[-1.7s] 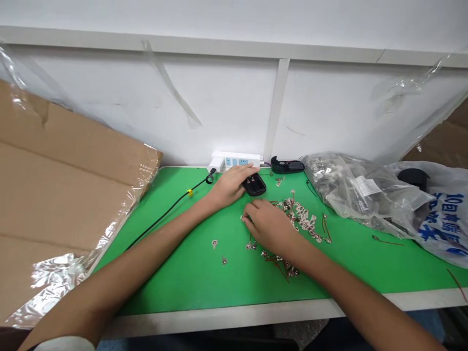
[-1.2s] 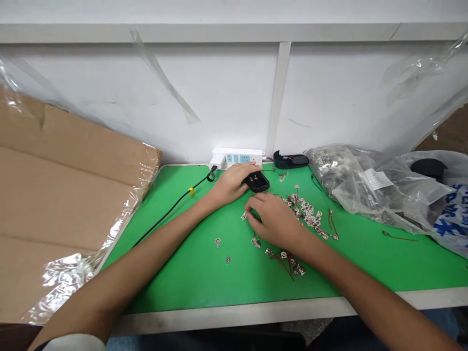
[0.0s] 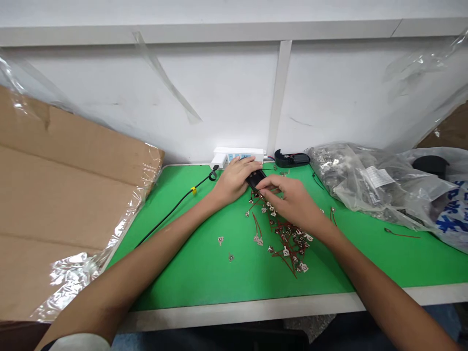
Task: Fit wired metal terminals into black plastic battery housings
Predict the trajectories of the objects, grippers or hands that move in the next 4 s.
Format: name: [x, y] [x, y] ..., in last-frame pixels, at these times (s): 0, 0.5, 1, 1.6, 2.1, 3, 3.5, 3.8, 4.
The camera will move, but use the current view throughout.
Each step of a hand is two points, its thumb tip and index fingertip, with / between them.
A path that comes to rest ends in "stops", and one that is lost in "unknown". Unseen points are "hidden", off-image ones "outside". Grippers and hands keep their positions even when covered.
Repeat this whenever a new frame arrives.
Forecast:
black plastic battery housing: [255, 177] [250, 173] [252, 175] [252, 174] [273, 155] [268, 158] [266, 157] [271, 157] [272, 157]
left hand: [245, 178]/[262, 168] [244, 177]/[263, 173] [249, 180]/[267, 178] [249, 180]/[265, 176] [257, 177]/[260, 158] [272, 187]/[267, 181] [271, 178]/[270, 179] [275, 182]/[275, 176] [275, 183]/[277, 178]
right hand: [262, 191]/[256, 191] [265, 188]/[261, 189] [265, 190]/[271, 183] [262, 191]/[270, 183] [274, 171]/[277, 169] [268, 178]/[273, 173] [276, 183]/[276, 182] [279, 183]/[282, 186] [278, 184]/[282, 185]

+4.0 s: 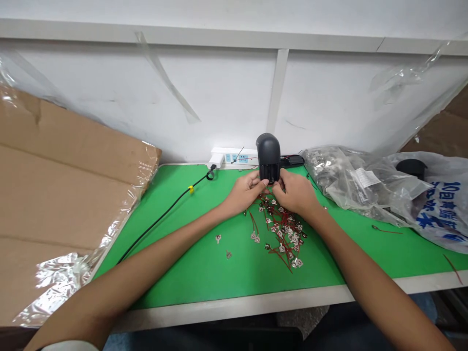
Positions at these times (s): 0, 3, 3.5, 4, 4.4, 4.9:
black plastic battery housing: [290, 161] [283, 152] [288, 150] [285, 170] [278, 186] [260, 174]
right hand: [274, 184]/[278, 185] [279, 168]/[278, 149] [284, 161]/[282, 161] [290, 156]/[277, 162] [280, 166]/[285, 185] [255, 213]/[254, 203]

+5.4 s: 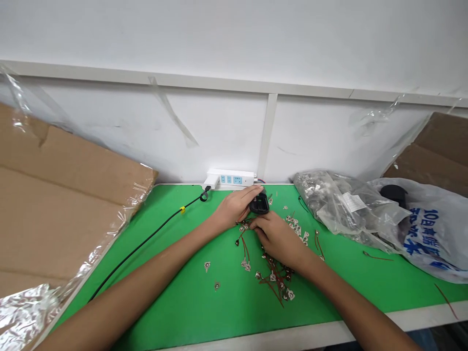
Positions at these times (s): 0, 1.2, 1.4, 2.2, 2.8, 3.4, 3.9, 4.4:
left hand: [248, 203]/[263, 189] [256, 205]/[262, 190] [256, 206]/[259, 188] [258, 206]/[261, 191] [259, 205]/[256, 194] [259, 205]/[258, 188] [260, 211]/[260, 194] unknown
right hand: [258, 228]/[251, 231] [264, 206]/[264, 209] [266, 205]/[267, 207] [265, 203]/[262, 201] [265, 204]/[270, 200] [263, 206]/[269, 200] [264, 204]/[269, 205] [271, 202]/[274, 199]

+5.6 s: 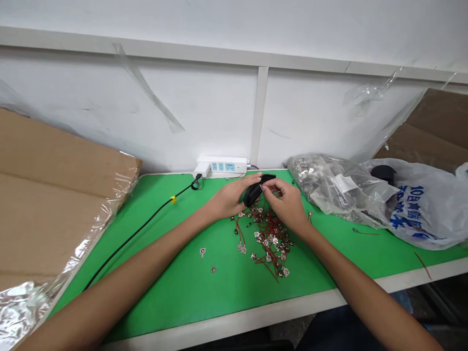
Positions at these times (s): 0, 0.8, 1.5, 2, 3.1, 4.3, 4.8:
black plastic battery housing: [256, 190] [256, 191] [258, 193] [253, 193] [256, 202] stops
metal terminal with red wire: [262, 186] [262, 187] [259, 194] [258, 198] [258, 210] stops
left hand: [250, 201]/[262, 181] [246, 201]/[262, 184] [261, 211]/[262, 179] [249, 196]/[252, 174] [262, 204]/[263, 182] [261, 208]/[264, 187] [261, 207]/[264, 186]
right hand: [264, 187]/[262, 190] [264, 190]/[262, 195] [261, 192]/[260, 195] [269, 185]/[263, 190] [260, 205]/[263, 199] stops

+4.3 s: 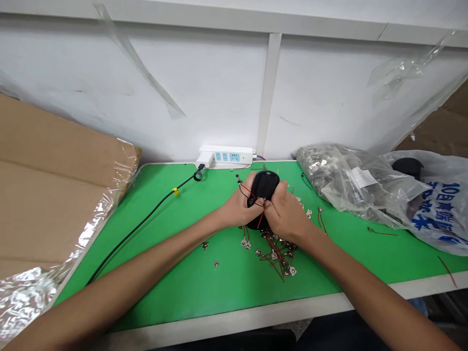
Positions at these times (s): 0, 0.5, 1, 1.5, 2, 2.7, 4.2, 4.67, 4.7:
black plastic battery housing: [262, 198] [261, 198] [262, 199] [263, 197] [264, 194] [274, 179] [271, 189] [264, 189] [265, 189]
metal terminal with red wire: [263, 208] [263, 208] [264, 208] [265, 206] [267, 198] hidden hidden hidden hidden
left hand: [266, 203]/[271, 180] [267, 202]/[271, 178] [267, 200]/[271, 181] [268, 200]/[273, 181] [271, 196]/[271, 175] [282, 200]/[279, 164] [276, 204]/[268, 175] [281, 205]/[268, 183] [281, 205]/[267, 183]
right hand: [266, 201]/[268, 195] [266, 201]/[267, 194] [266, 201]/[268, 192] [268, 199]/[270, 194] [269, 194]/[270, 186] [282, 173]/[277, 173] [271, 180]/[265, 179] [284, 167]/[265, 180] [284, 168]/[265, 181]

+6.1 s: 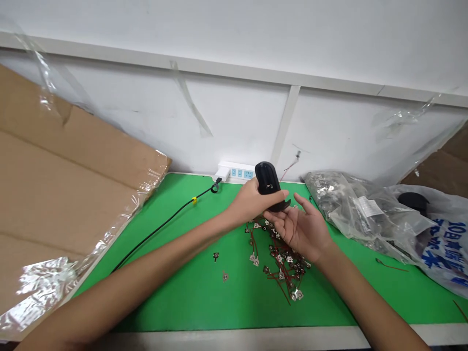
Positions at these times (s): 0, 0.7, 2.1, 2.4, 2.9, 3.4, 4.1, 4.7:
black plastic battery housing: [271, 186] [255, 185] [245, 188] [269, 209] [280, 234] stops
left hand: [286, 194]/[276, 193] [261, 173]/[259, 181] [249, 180]/[259, 179] [272, 182]/[280, 186] [286, 208]/[287, 206] [282, 203]/[281, 209] [285, 203]/[283, 207] [289, 200]/[290, 204]
right hand: [290, 195]/[274, 200] [272, 213]/[270, 203] [311, 227]/[311, 227] [314, 220]/[313, 220] [314, 203]/[309, 201] [289, 208]/[283, 208] [289, 205]/[285, 204] [295, 207]/[305, 221]

